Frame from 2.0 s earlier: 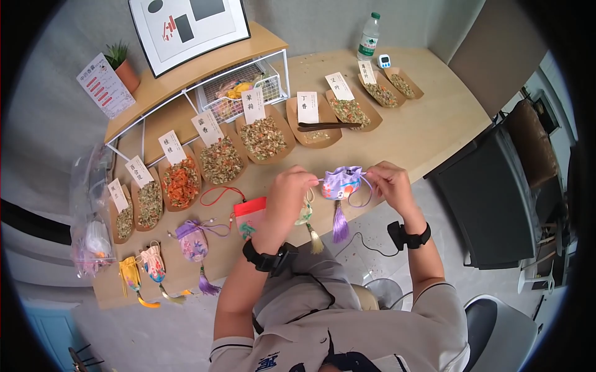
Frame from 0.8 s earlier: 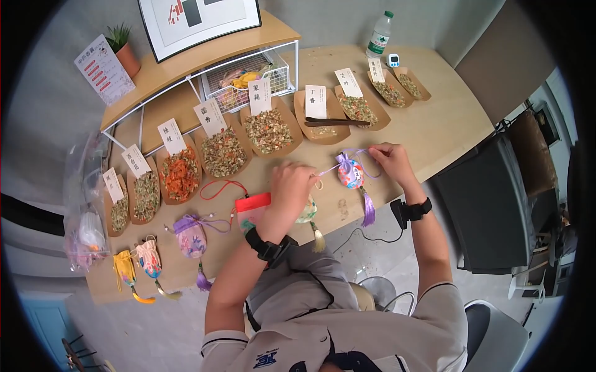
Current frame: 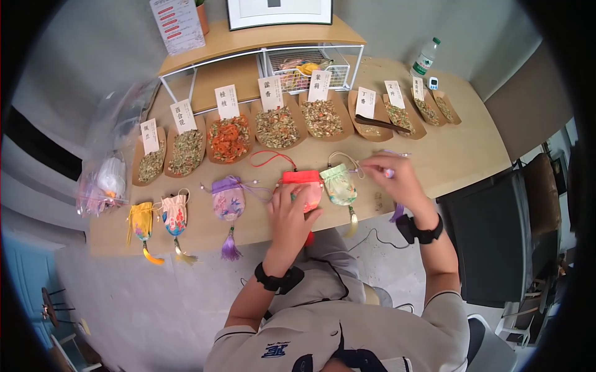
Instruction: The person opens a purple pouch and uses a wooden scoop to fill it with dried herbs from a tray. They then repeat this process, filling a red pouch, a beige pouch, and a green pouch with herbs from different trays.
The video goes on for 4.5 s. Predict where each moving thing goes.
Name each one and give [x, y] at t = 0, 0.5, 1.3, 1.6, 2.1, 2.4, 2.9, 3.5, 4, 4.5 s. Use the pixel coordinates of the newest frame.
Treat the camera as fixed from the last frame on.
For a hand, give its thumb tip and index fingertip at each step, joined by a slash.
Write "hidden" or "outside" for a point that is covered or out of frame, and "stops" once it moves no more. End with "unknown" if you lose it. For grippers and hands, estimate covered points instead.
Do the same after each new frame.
red drawstring pouch with tassel: [303, 190] [302, 191] [304, 198] [293, 192] [294, 193] [296, 193] [296, 189] [287, 176] [280, 171] [279, 171]
dark wooden tongs: [383, 125] [383, 125] [383, 125] [383, 125] [383, 125] [383, 125] [383, 125] [379, 122] [377, 101] [298, 107]
left hand: [318, 212]/[308, 188] [313, 209]/[285, 180] [323, 211]/[279, 182] [317, 203]/[272, 175] [316, 204]/[273, 175] [315, 245]/[275, 178] [318, 205]/[276, 170] [303, 183]/[267, 157] [293, 179]/[260, 155] [291, 179]/[257, 157]
right hand: [368, 173]/[363, 163] [308, 182]/[305, 175] [298, 165]/[292, 156] [314, 234]/[303, 232] [302, 209]/[294, 190] [305, 190]/[304, 189] [299, 202]/[297, 196] [382, 125]/[383, 114] [382, 110]/[382, 102] [302, 111]/[303, 107]

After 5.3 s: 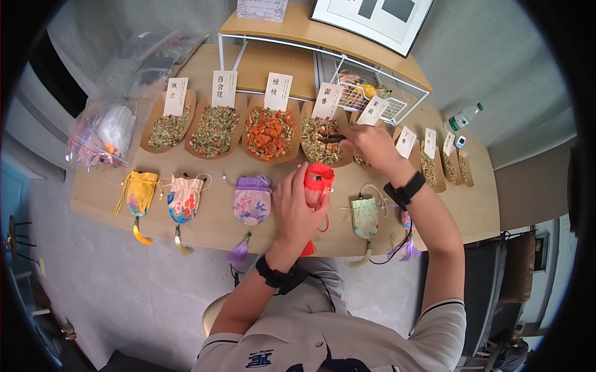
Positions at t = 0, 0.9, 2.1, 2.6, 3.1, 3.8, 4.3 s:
dark wooden tongs: [345, 138] [350, 133] [350, 168] [353, 155] [357, 143] [347, 146] [353, 141]
right hand: [344, 143]/[349, 138] [352, 138]/[358, 137] [353, 175]/[356, 162] [357, 162]/[359, 152] [359, 147]/[362, 143] [349, 149]/[356, 147] [356, 147]/[361, 145]

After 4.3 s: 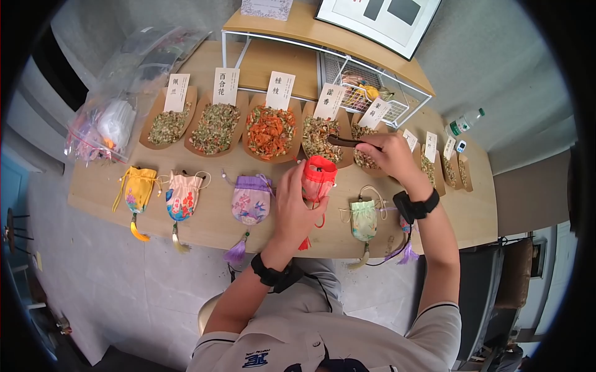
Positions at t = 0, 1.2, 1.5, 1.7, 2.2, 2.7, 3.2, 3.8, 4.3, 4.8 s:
dark wooden tongs: [354, 143] [349, 149] [347, 150] [348, 151] [349, 149] [348, 148] [349, 146] [347, 167] [348, 145] [343, 142]
right hand: [357, 149]/[362, 147] [349, 155]/[357, 151] [347, 156]/[355, 153] [346, 155]/[356, 155] [347, 153]/[358, 154] [346, 152]/[352, 151] [351, 150]/[358, 151] [353, 173]/[359, 166] [348, 151]/[355, 146] [343, 148]/[349, 140]

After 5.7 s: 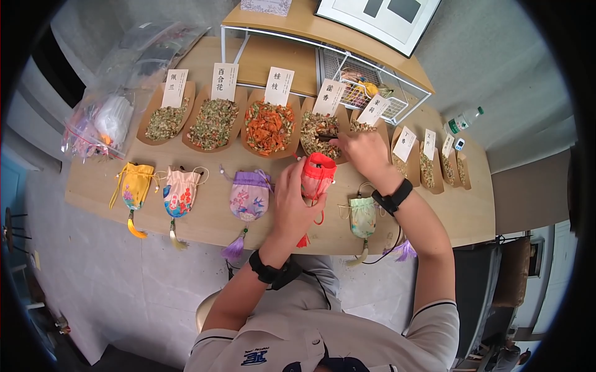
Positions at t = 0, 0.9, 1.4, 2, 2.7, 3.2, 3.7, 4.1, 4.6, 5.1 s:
dark wooden tongs: [339, 139] [350, 160] [358, 135] [347, 135] [341, 139] [342, 142] [342, 162] [354, 148] [347, 139] [345, 140]
right hand: [333, 144]/[347, 147] [355, 164]/[363, 161] [359, 140]/[365, 137] [346, 136]/[353, 134] [340, 140]/[348, 139] [343, 143]/[353, 145] [346, 167]/[354, 161] [355, 152]/[363, 147] [347, 146]/[356, 141] [346, 145]/[354, 141]

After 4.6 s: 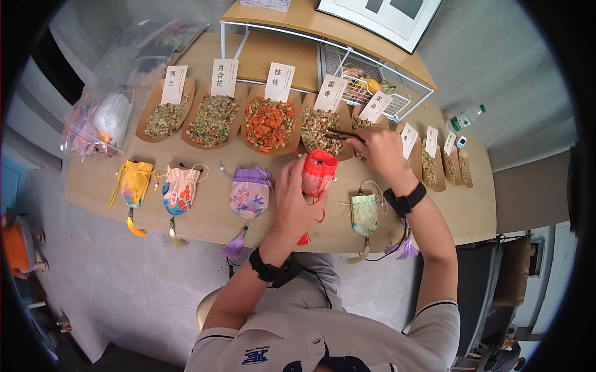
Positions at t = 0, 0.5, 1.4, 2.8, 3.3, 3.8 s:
right hand: [349, 142]/[358, 138] [347, 142]/[355, 138] [341, 142]/[358, 148] [353, 147]/[362, 142] [342, 134]/[350, 128] [339, 131]/[353, 133]

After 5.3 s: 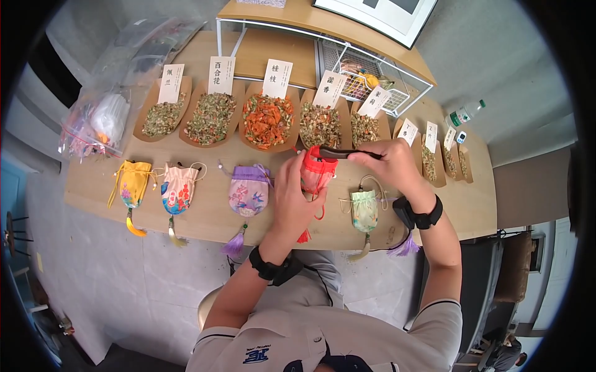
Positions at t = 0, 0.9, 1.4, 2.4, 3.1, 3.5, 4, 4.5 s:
dark wooden tongs: [349, 153] [345, 129] [338, 129] [355, 141] [357, 141] [355, 135] [347, 134] [343, 133]
right hand: [352, 157]/[360, 151] [344, 131]/[354, 127] [335, 131]/[345, 130] [355, 145]/[364, 145] [357, 146]/[369, 141] [354, 142]/[364, 135] [345, 140]/[360, 141] [345, 138]/[357, 140]

